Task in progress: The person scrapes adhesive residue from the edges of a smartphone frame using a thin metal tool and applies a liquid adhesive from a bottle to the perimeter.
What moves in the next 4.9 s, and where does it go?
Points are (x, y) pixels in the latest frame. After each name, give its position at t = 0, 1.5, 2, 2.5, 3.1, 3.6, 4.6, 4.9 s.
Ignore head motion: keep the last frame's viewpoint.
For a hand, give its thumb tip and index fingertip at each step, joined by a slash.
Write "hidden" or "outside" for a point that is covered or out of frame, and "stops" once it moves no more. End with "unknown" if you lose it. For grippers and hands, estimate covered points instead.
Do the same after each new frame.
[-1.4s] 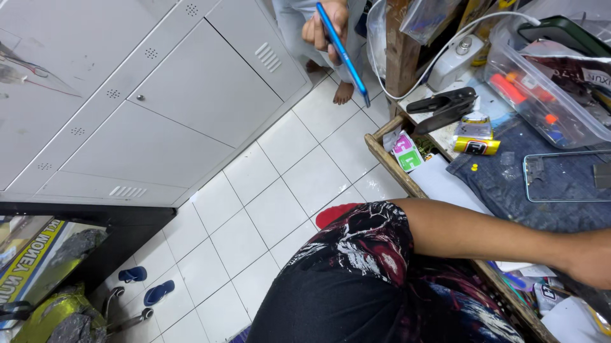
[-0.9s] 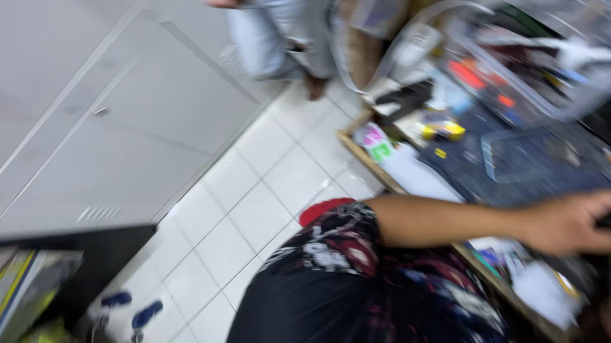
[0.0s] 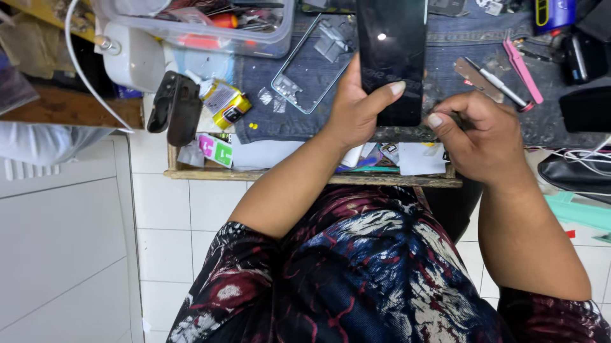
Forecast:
black smartphone: (391, 55) (446, 81) (406, 87) stops
thin metal pry blade: (447, 122) (441, 108) (421, 104) (421, 112) (419, 116) (418, 116) (422, 122) (434, 120)
pink tweezers: (522, 70) (522, 70) (513, 62) (445, 120) (441, 120) (438, 119) (442, 127) (442, 116)
left hand: (399, 87)/(395, 46) (426, 104)/(428, 82) (423, 115)/(420, 110) (428, 122)/(437, 105) (423, 123)/(433, 115) (421, 123)/(433, 115) (426, 131)/(436, 117) (429, 126)/(439, 112)
right hand: (434, 115)/(439, 113) (456, 110)/(465, 103) (512, 76)/(529, 71) (447, 126)/(441, 114) (446, 125)/(437, 121) (443, 124)/(440, 121) (448, 130)/(446, 128) (444, 119)/(449, 128)

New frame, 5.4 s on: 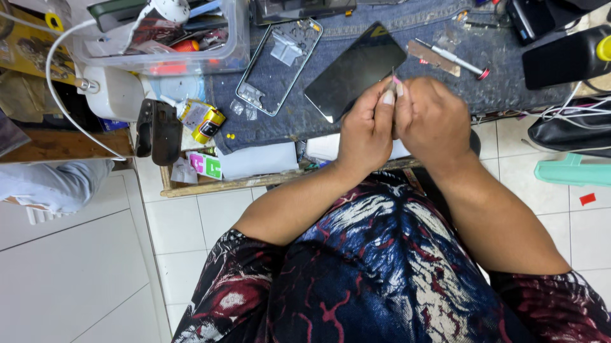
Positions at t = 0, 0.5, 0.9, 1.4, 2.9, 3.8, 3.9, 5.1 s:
black smartphone: (355, 71) (355, 71) (355, 71) (372, 75) (352, 36) (339, 46) (336, 48) (325, 39)
thin metal pry blade: (392, 84) (382, 113) (398, 105) hidden (454, 91) (442, 93) (441, 93) (436, 100)
pink tweezers: (397, 83) (460, 16) (482, 35) stops
left hand: (389, 94)/(394, 77) (374, 108)/(385, 103) (391, 112)/(391, 104) (384, 89)/(380, 77) (379, 76)/(367, 42) (378, 78)/(357, 56) (377, 79)/(356, 59) (365, 77)/(369, 67)
right hand: (402, 84)/(405, 92) (480, 32)/(483, 31) (421, 114)/(412, 91) (474, 133)/(481, 110) (420, 83)/(433, 83) (411, 80)/(425, 78) (410, 79)/(422, 76) (407, 80)/(419, 76)

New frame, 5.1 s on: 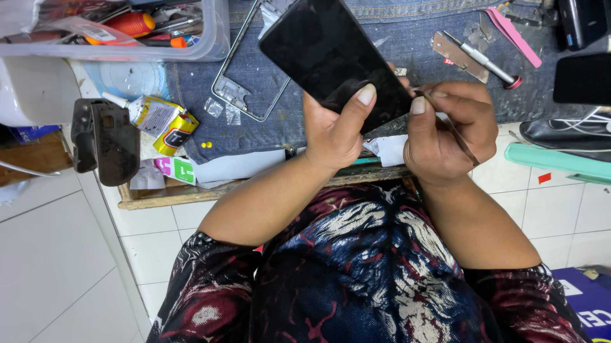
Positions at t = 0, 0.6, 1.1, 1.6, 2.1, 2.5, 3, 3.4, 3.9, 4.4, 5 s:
black smartphone: (334, 62) (349, 61) (351, 63) (349, 65) (347, 65) (347, 61) (352, 57) (350, 60) (357, 62) stops
thin metal pry blade: (453, 130) (483, 129) (479, 113) (473, 121) (459, 127) (454, 123) (462, 106) (466, 107) (472, 97) (472, 102) (467, 95)
left hand: (372, 89)/(378, 74) (371, 88)/(369, 52) (381, 88)/(375, 62) (379, 88)/(372, 63) (378, 87)/(371, 63) (377, 86)/(353, 54) (380, 84)/(360, 56) (378, 85)/(355, 54) (384, 86)/(364, 60) (378, 82)/(357, 52) (384, 90)/(363, 59)
right hand: (420, 97)/(438, 97) (446, 126)/(471, 101) (433, 113)/(451, 104) (425, 110)/(446, 103) (422, 106)/(442, 106) (420, 100)/(438, 101) (422, 97)/(439, 92) (423, 94)/(420, 97) (428, 91)/(422, 97) (421, 95)/(420, 101) (419, 90)/(413, 98)

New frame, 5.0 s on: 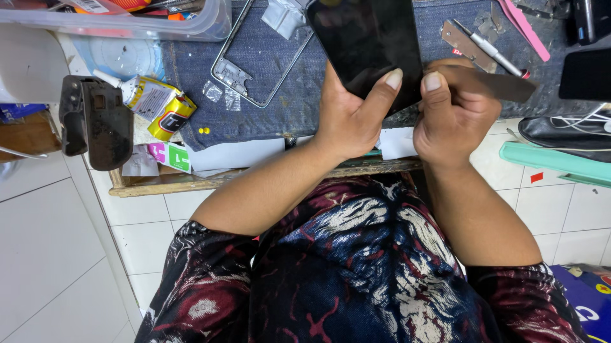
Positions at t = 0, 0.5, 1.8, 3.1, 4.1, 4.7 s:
black smartphone: (367, 46) (368, 45) (376, 49) (406, 39) (412, 42) (402, 31)
thin metal pry blade: (482, 83) (487, 80) (483, 88) (525, 56) (508, 83) (477, 112)
left hand: (394, 77)/(373, 44) (390, 74)/(369, 38) (389, 77)/(374, 41) (411, 82)/(403, 35) (414, 84)/(408, 33) (403, 73)/(395, 19)
right hand: (432, 78)/(424, 86) (435, 78)/(425, 87) (432, 80)/(424, 90) (465, 37)/(453, 44) (463, 59)/(453, 70) (438, 101)/(434, 104)

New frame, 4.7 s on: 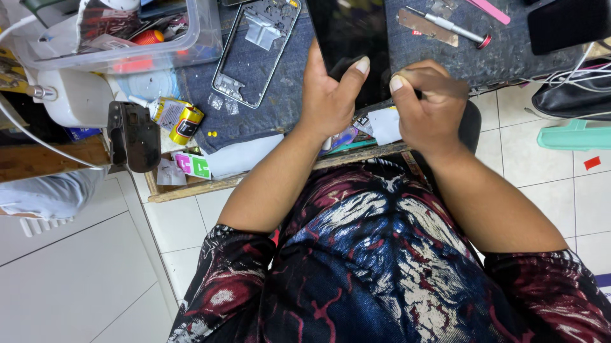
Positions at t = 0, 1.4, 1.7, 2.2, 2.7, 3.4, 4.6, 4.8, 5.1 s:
black smartphone: (353, 33) (343, 61) (344, 61) (345, 68) (335, 53) stops
thin metal pry blade: (434, 83) (422, 69) (405, 106) (417, 79) (394, 104) (362, 99) (360, 96) (365, 93) (371, 82)
pink tweezers: (490, 10) (490, 10) (490, 10) (490, 10) (490, 10) outside (383, 89) (385, 81) (382, 73)
left hand: (363, 65)/(347, 26) (340, 80)/(310, 41) (340, 81)/(308, 42) (332, 139)/(356, 85) (378, 125)/(382, 103) (357, 109)/(366, 91) (372, 103)/(367, 97) (375, 91)/(368, 94) (374, 86)/(366, 90)
right hand: (397, 81)/(396, 84) (431, 91)/(438, 69) (429, 103)/(425, 89) (444, 85)/(444, 72) (405, 111)/(408, 102) outside (389, 91)/(395, 91) (387, 82)/(397, 89) (387, 77)/(390, 84)

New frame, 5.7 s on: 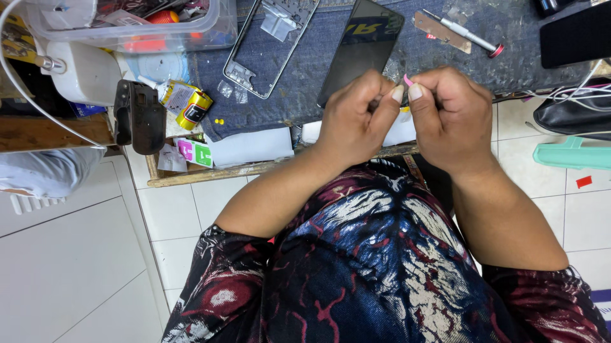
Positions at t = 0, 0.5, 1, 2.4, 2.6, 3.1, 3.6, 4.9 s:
black smartphone: (362, 51) (362, 51) (362, 51) (362, 51) (362, 51) (385, 48) (398, 37) (365, 37)
thin metal pry blade: (400, 89) (400, 94) (387, 97) (388, 126) (408, 144) (440, 133) (447, 102) (415, 85)
pink tweezers: (409, 82) (421, 76) (415, 94) hidden (517, 17) stops
left hand: (400, 93)/(387, 99) (399, 104)/(399, 102) (396, 102)/(400, 90) (390, 105)/(393, 96) (409, 144)/(413, 135) (384, 99)/(343, 35) (387, 72)/(369, 39) (384, 64)/(360, 18)
right hand: (414, 84)/(416, 90) (427, 82)/(423, 80) (420, 94)/(416, 90) (472, 53)/(472, 42) (430, 144)/(420, 119) (446, 126)/(437, 119) (442, 110)/(438, 96) (410, 82)/(410, 96)

